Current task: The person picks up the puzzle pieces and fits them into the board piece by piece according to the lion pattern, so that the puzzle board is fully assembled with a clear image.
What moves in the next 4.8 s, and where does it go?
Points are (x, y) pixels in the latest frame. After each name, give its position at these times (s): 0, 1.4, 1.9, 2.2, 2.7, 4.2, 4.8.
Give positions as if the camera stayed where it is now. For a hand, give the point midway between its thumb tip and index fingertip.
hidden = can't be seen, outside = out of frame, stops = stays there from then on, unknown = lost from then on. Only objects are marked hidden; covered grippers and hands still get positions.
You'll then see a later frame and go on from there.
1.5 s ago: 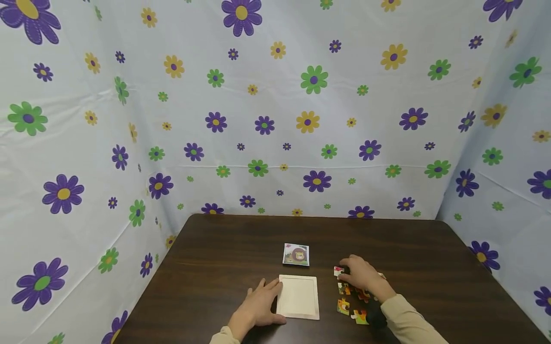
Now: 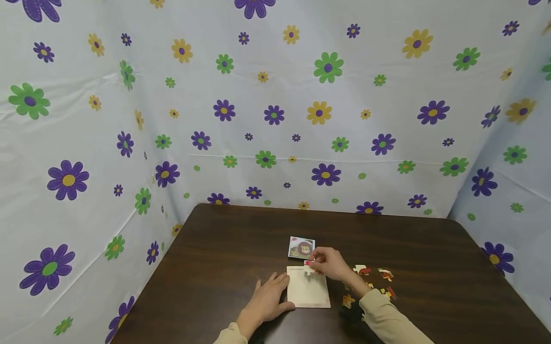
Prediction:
white puzzle piece with pink mark: (309, 267) (294, 275) stops
right hand: (310, 267) (297, 274) (297, 274) (293, 274) (295, 279) (325, 260) (346, 263)

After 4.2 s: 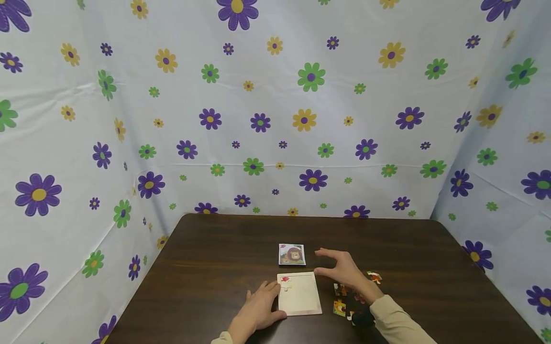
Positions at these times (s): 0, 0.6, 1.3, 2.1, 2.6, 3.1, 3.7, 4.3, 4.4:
white puzzle piece with brown mane: (350, 273) (350, 273) (350, 273) (350, 271) (349, 268) (344, 265) (323, 265) (297, 278) (296, 278)
right hand: (315, 265) (336, 267) (349, 269) (352, 274) (352, 273) (350, 267) (328, 265) (302, 278) (302, 278)

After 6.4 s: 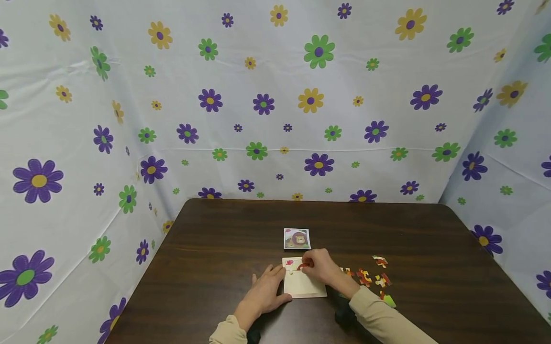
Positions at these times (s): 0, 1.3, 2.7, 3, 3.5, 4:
brown and dark green corner puzzle piece: (381, 261) (381, 261) (380, 258) (379, 257) (374, 251) (333, 250)
right hand: (303, 270) (301, 269) (385, 262) (384, 263) (377, 252) (334, 249)

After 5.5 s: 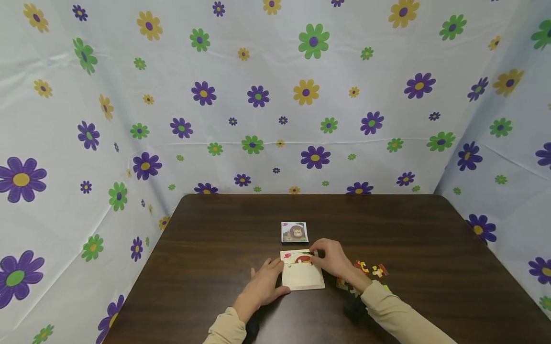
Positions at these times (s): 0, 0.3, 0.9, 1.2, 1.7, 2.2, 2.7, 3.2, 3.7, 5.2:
green and orange edge puzzle piece: (342, 266) (342, 266) (342, 266) (342, 266) (342, 266) (343, 265) (344, 264) (336, 259) (315, 257) (290, 268)
right hand: (310, 259) (308, 264) (307, 263) (319, 252) (342, 262) (345, 268) (346, 268) (339, 262) (318, 259) (291, 268)

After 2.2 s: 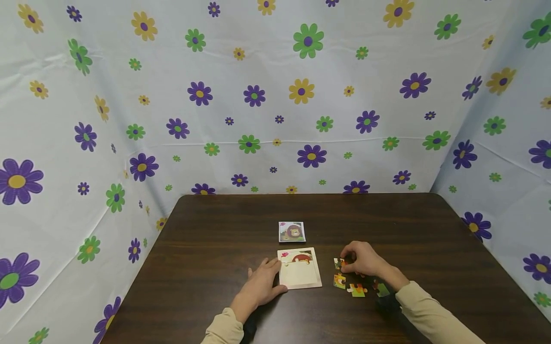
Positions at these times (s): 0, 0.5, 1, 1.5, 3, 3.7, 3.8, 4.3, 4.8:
green and orange edge puzzle piece: (340, 264) (341, 262) (333, 257) (312, 256) (287, 267) stops
right hand: (342, 266) (343, 266) (336, 260) (315, 258) (289, 267) (289, 267) (289, 267) stops

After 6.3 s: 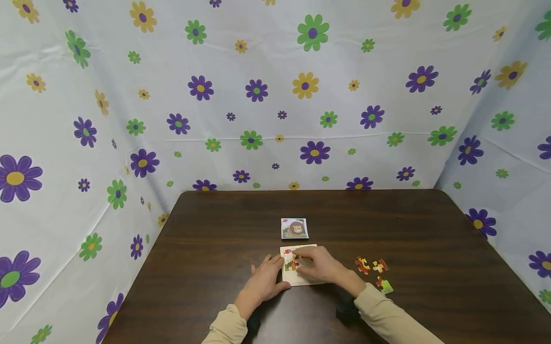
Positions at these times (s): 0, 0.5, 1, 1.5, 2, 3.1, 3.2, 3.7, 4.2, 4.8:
red-brown and yellow lion face puzzle piece: (362, 266) (362, 266) (362, 266) (362, 266) (362, 264) (342, 246) (335, 246) (312, 248) (301, 261) (299, 261)
right hand: (295, 264) (329, 256) (355, 263) (361, 269) (362, 268) (345, 246) (338, 246) (314, 250) (302, 262) (301, 263)

